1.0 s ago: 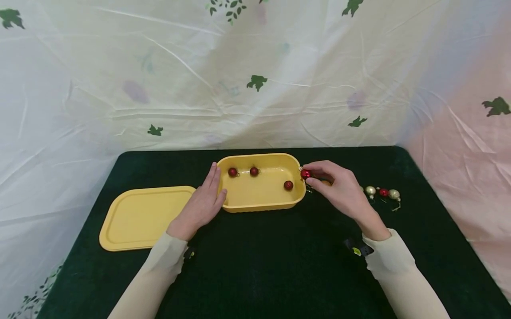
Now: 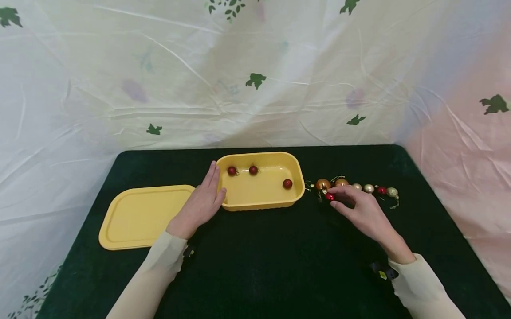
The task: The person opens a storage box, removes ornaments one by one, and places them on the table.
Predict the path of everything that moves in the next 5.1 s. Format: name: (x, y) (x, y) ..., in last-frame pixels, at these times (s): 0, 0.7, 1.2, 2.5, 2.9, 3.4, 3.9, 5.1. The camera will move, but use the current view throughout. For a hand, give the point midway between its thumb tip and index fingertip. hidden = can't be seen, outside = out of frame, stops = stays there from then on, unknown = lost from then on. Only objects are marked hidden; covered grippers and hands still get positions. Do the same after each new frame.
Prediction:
right hand: (330, 196) (327, 204) (327, 204) (300, 187) (301, 188) (301, 188) (301, 188) (350, 176)

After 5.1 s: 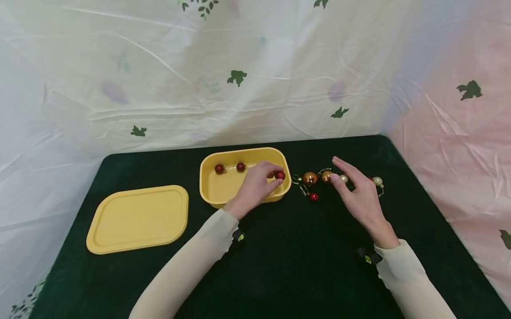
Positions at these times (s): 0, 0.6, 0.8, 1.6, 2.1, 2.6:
small red ball ornament: (279, 175) (303, 191) (310, 199) (318, 215) stops
left hand: (284, 176) (306, 191) (314, 198) (319, 216) (305, 213) (260, 207)
right hand: (333, 168) (348, 170) (353, 169) (353, 170) (348, 170) (327, 180)

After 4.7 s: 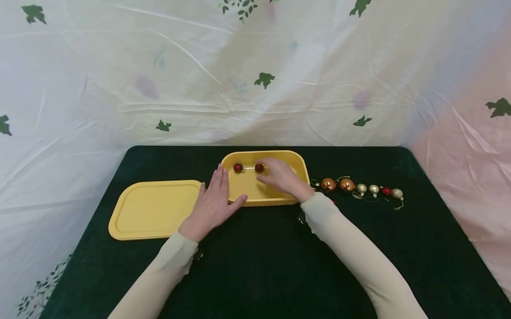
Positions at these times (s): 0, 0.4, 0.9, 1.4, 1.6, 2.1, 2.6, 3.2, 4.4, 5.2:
small red ball ornament: (259, 167) (260, 170) (260, 173) (265, 173) (267, 175) (275, 178) (293, 180) (320, 184) (347, 199) (346, 203)
right hand: (257, 170) (258, 171) (257, 175) (262, 174) (265, 175) (274, 177) (292, 179) (321, 183) (345, 197) (345, 201)

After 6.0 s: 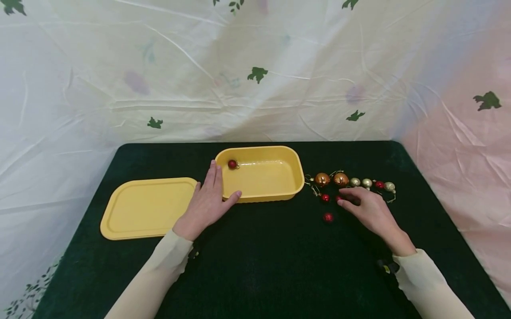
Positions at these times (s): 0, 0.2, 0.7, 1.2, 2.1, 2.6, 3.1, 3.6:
small red ball ornament: (232, 164) (232, 164) (232, 164) (232, 164) (232, 164) (232, 170) (234, 173) (244, 170)
right hand: (339, 195) (339, 190) (294, 175) (251, 169) (231, 170) (230, 173) (231, 174) (242, 170)

